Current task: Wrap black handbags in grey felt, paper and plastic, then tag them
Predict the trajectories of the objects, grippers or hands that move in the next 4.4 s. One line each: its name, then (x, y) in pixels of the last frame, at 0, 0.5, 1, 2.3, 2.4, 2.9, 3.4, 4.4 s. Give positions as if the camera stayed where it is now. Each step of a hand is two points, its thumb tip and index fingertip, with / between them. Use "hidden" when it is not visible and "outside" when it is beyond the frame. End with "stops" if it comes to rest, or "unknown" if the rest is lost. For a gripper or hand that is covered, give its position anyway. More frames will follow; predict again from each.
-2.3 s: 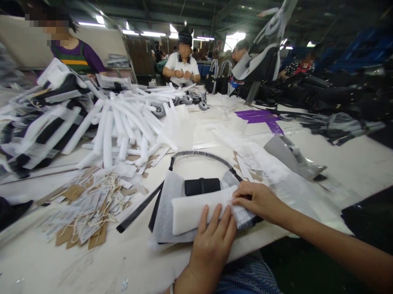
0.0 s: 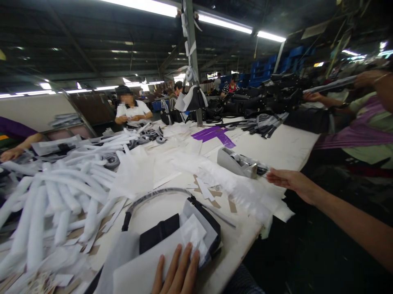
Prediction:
black handbag wrapped in grey felt and white padding: hidden hidden (155, 268) (161, 261) (161, 260) (160, 261) (165, 259) (155, 260)
piece of clear tape: (265, 173) (268, 175) (255, 232) (193, 236) (193, 235) (194, 229) (197, 233) (190, 236)
right hand: (270, 169)/(266, 176) (271, 174)/(269, 175) (270, 234)/(254, 235) (190, 243)/(190, 228) (189, 243)/(189, 224) (184, 222)/(183, 211) (190, 245)/(173, 215) (202, 271)/(181, 262)

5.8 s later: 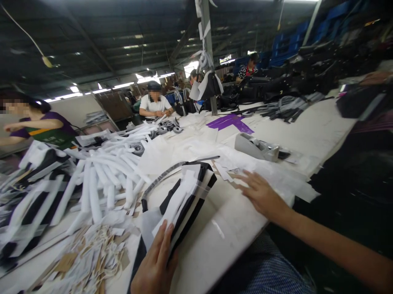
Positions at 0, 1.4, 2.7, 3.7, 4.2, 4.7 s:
black handbag wrapped in grey felt and white padding: (178, 208) (170, 199) (170, 194) (217, 202) (214, 210) (210, 208)
translucent white paper strip: (226, 174) (200, 205) (224, 228) (217, 256) (189, 191) (185, 183)
piece of clear tape: (190, 178) (178, 170) (178, 166) (238, 188) hidden hidden
left hand: (168, 245)/(169, 225) (161, 238)/(155, 215) (161, 229)/(156, 207) (213, 240)/(220, 224) (217, 242)/(224, 228) (217, 238)/(222, 227)
right hand: (245, 193)/(233, 190) (205, 201)/(202, 203) (227, 236)/(218, 218) (221, 252)/(225, 254) (181, 181)/(184, 177) (175, 175)/(179, 173)

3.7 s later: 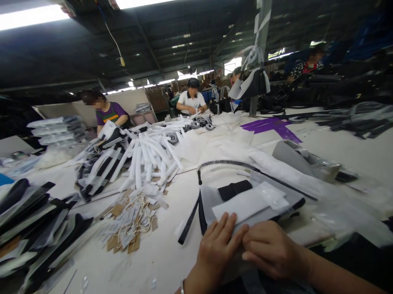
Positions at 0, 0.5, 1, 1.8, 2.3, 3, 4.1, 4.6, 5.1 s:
black handbag wrapped in grey felt and white padding: (246, 204) (241, 210) (237, 207) (235, 207) (237, 208) (238, 207) stops
translucent white paper strip: (238, 253) (213, 187) (213, 178) (230, 223) (239, 226) (236, 217) (227, 217) (227, 214) (230, 212)
piece of clear tape: (274, 197) hidden hidden hidden hidden hidden (262, 193) (264, 193) hidden
left hand: (236, 238)/(245, 226) (241, 241)/(250, 232) (241, 238)/(248, 229) (242, 238)/(246, 227) (239, 239)/(242, 229) (241, 240)/(245, 230) (225, 236)/(233, 228) (228, 238)/(235, 223) (230, 238)/(236, 225)
right hand: (245, 250)/(247, 255) (208, 176)/(211, 173) (206, 168)/(208, 167) (239, 194)/(244, 207) (234, 218)/(224, 207) (232, 206)/(229, 207) (236, 219)/(228, 219) (242, 220)/(233, 223) (224, 196)/(219, 192)

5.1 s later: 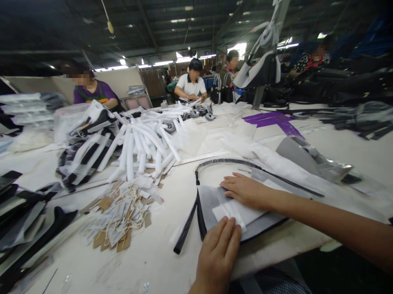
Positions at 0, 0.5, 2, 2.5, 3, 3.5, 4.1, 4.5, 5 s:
translucent white paper strip: (232, 211) (229, 213) outside (251, 275) (245, 272) (246, 274) (248, 279) (248, 277) (247, 282)
right hand: (226, 193)/(220, 188) (214, 197)/(212, 199) outside (252, 270)/(245, 261) (246, 270)/(246, 244) (248, 277)/(251, 268) (248, 274)/(244, 266) (258, 278)/(241, 265) (264, 292)/(243, 282)

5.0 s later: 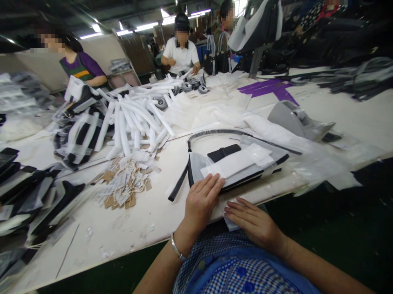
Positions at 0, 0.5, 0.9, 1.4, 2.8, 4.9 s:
translucent white paper strip: (230, 216) (230, 214) (226, 205) (218, 185) (219, 180) hidden
piece of clear tape: (260, 155) (261, 156) (261, 156) (255, 154) (249, 152) hidden
left hand: (217, 192)/(224, 179) (217, 192)/(224, 180) (219, 193)/(226, 183) (218, 193)/(223, 182) (213, 199)/(218, 185) unknown
right hand: (242, 221)/(227, 217) (245, 221)/(228, 219) (243, 207)/(227, 209) (235, 187)/(218, 189) (217, 174)/(217, 176) (378, 113)/(360, 117)

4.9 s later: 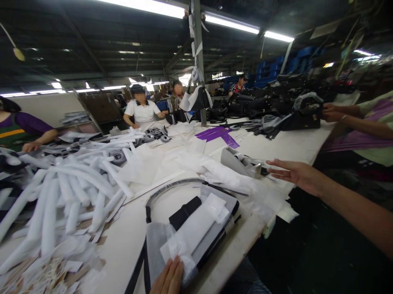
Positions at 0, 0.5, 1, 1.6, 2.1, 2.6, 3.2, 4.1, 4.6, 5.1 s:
black handbag wrapped in grey felt and white padding: hidden hidden (189, 235) (188, 237) (185, 240) (184, 242) (188, 235) (187, 236) (188, 234) (193, 232)
translucent white paper strip: hidden hidden (182, 254) (178, 259) (179, 261) (179, 265) (179, 259) (178, 257) (179, 253) (176, 253)
piece of clear tape: hidden hidden (216, 209) (208, 215) hidden hidden hidden hidden hidden hidden
piece of clear tape: (265, 167) (268, 175) (276, 177) outside (179, 260) (183, 264) (179, 255) (181, 252) (177, 248) (173, 248)
right hand: (276, 160)/(269, 163) (271, 174)/(270, 179) (286, 180)/(281, 180) outside (183, 263)/(185, 255) (182, 258)/(183, 251) (179, 253)/(176, 231) (172, 247)/(162, 223) (157, 224)/(158, 220) (174, 259)/(158, 229)

